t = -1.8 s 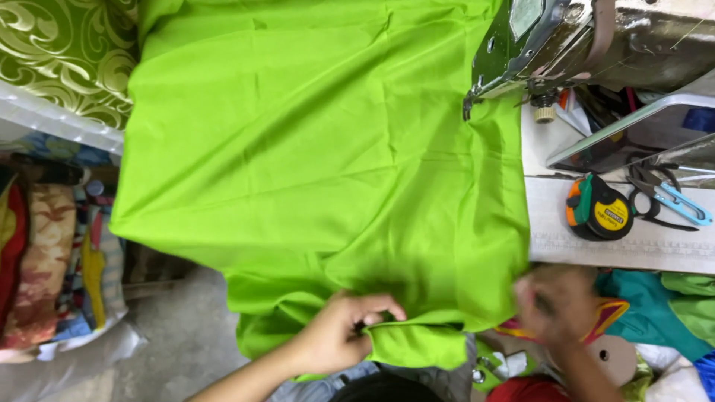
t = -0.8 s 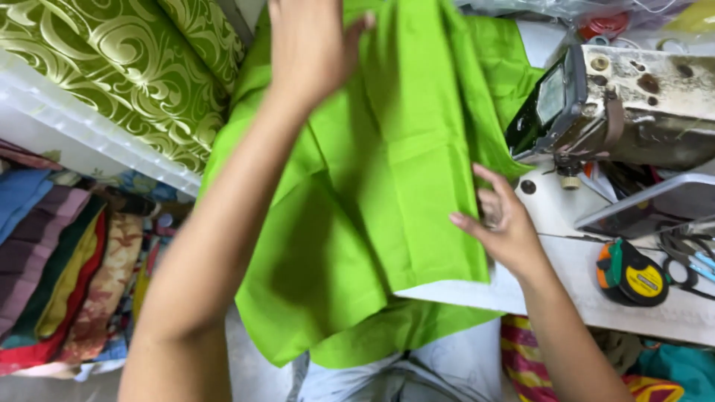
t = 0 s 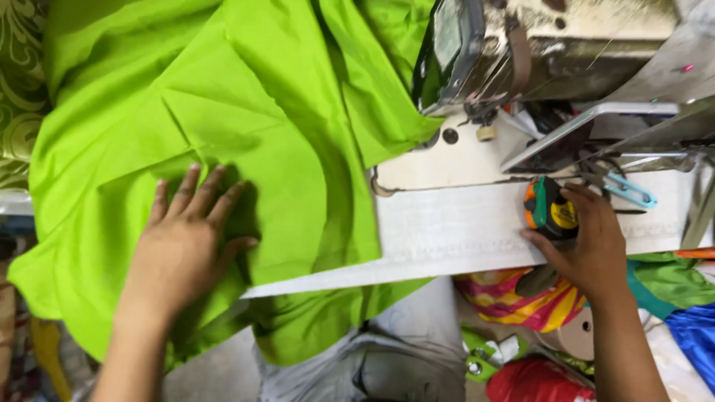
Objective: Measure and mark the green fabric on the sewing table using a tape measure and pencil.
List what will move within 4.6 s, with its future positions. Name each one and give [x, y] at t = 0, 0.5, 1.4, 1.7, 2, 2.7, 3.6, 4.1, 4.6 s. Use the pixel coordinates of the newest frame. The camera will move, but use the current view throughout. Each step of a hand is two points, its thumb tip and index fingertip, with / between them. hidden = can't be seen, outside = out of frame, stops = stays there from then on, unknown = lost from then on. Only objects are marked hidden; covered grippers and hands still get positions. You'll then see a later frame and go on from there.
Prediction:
large lime green fabric: [229, 162] [210, 209] [210, 209] [210, 209] [210, 209] [197, 215] [211, 218] [238, 218] [237, 228]
black, green and yellow tape measure: [552, 209] [442, 336] [453, 311] [488, 303] [503, 251] [464, 254] [435, 297] [416, 338] [408, 347]
left hand: [254, 244]/[240, 184] [417, 350]/[411, 335] [296, 293]/[303, 295] [342, 298]/[343, 290] [321, 257]/[295, 225] [312, 262]/[308, 257] [313, 298]/[315, 295] [307, 312]/[305, 313] [311, 320]/[299, 310]
right hand: [526, 236]/[565, 192] [442, 370]/[436, 321] [464, 331]/[441, 296] [436, 308]/[458, 322] [445, 247]/[459, 262] [404, 259]/[411, 267] [390, 301]/[412, 324] [374, 332]/[379, 350] [369, 331]/[362, 341]

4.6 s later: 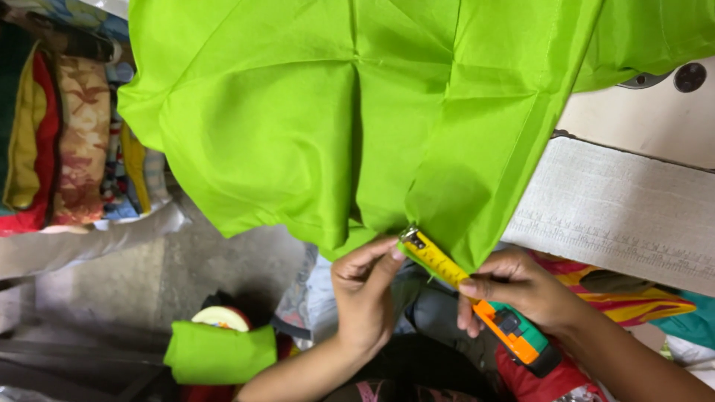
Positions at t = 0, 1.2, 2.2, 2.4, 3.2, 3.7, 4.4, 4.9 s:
large lime green fabric: [357, 117] [348, 128] [332, 160] [332, 167] [323, 185] [321, 185] [336, 111] [347, 96]
black, green and yellow tape measure: [517, 336] [618, 317] [681, 166] stops
left hand: [403, 255]/[394, 239] [406, 258]/[393, 250] [411, 289]/[372, 282] [410, 299]/[371, 268] [374, 300]/[371, 275] [390, 283]/[376, 267] [442, 221]/[431, 165] [309, 176]/[300, 144]
right hand: [464, 292]/[449, 297] [632, 266]/[615, 274] [417, 268]/[410, 268] [414, 266]/[410, 267] [427, 290]/[423, 277] [385, 286]/[385, 258] [509, 246]/[487, 223] [468, 243]/[460, 223]

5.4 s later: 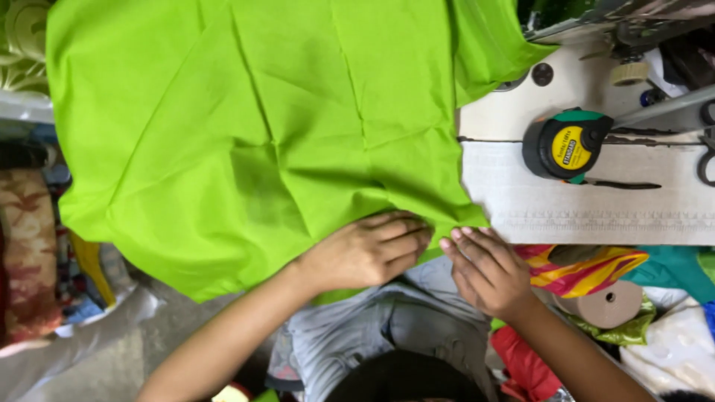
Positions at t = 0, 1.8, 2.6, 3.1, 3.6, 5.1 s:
large lime green fabric: [274, 134] [273, 103] [279, 139] [279, 145] [278, 155] [283, 164]
left hand: [428, 253]/[416, 255] [427, 229]/[428, 224] [422, 261]/[424, 260] [434, 289]/[438, 278] [435, 327]/[457, 304] [455, 311]/[462, 302]

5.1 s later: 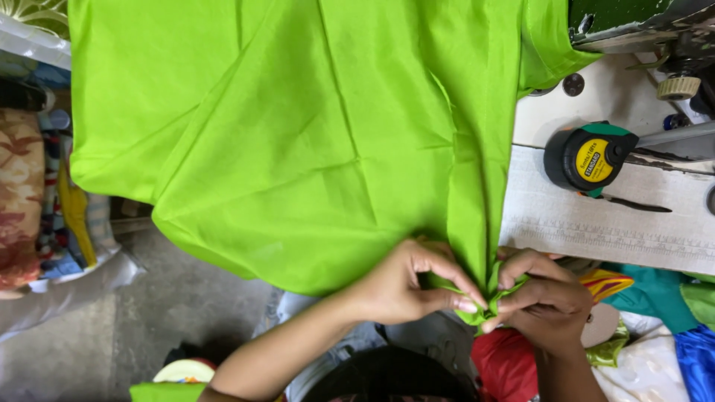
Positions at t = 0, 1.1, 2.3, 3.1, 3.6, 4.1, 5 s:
large lime green fabric: [313, 140] [369, 164] [370, 61] [338, 104] [346, 130] [337, 153] [336, 158]
black, green and yellow tape measure: [588, 157] hidden [607, 161] [648, 200] stops
left hand: [474, 311]/[483, 302] [440, 90]/[430, 16] outside [261, 9]/outside outside [500, 261]/[467, 276] [510, 280]/[481, 300]

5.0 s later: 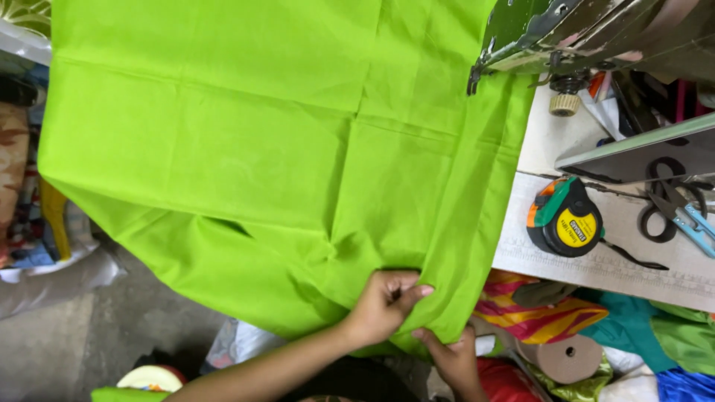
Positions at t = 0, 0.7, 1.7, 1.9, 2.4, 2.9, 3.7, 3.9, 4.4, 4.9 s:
large lime green fabric: [285, 162] [292, 149] [290, 100] [295, 93] [296, 112] [296, 112] [296, 112] [296, 112] [286, 135] [292, 131]
black, green and yellow tape measure: [565, 218] [565, 218] [565, 218] [565, 218] [497, 279] [604, 261] [604, 284] [601, 288] [598, 298] [594, 311]
left hand: [433, 288]/[402, 305] [265, 171]/[272, 158] [466, 201]/[507, 162] [440, 278]/[468, 255] [466, 255]/[482, 228] [457, 240]/[452, 231] [451, 292]/[449, 288] [423, 293]/[424, 285] [424, 274]/[428, 279] [446, 268]/[448, 263]
right hand: [417, 335]/[423, 323] [426, 274]/[447, 249] [410, 275]/[437, 254] [511, 272]/[560, 268] [463, 294]/[532, 259] [576, 258]/[586, 236] [567, 254]/[572, 251] [566, 256]/[573, 254] [554, 268]/[562, 266] [557, 274]/[560, 273]

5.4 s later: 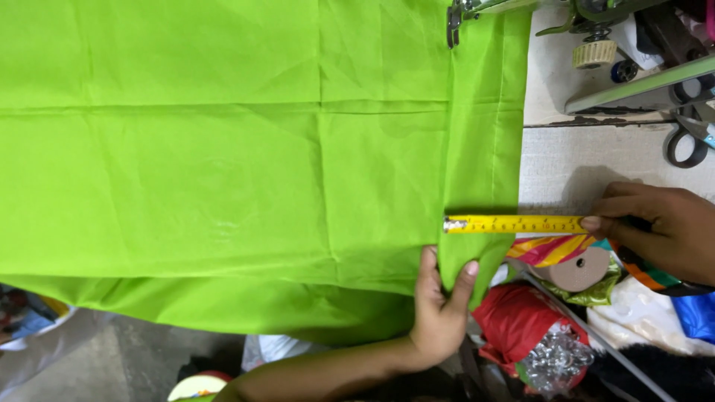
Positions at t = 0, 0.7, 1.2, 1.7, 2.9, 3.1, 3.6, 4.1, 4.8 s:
large lime green fabric: [257, 156] [254, 163] [250, 170] [244, 166] outside outside outside outside [236, 43]
black, green and yellow tape measure: [646, 262] [641, 256] [628, 178] [647, 187] stops
left hand: [473, 265]/[464, 260] [463, 259]/[473, 257] [452, 256]/[454, 282] [451, 278]/[453, 261] outside outside outside outside [66, 53]/outside
right hand: [589, 224]/[591, 229] [583, 222]/[584, 222] [596, 169]/[580, 158] [448, 266]/[447, 244] [438, 231]/[451, 214] [436, 221]/[449, 199] [441, 183]/[457, 153] [451, 161]/[468, 121] [623, 170]/outside

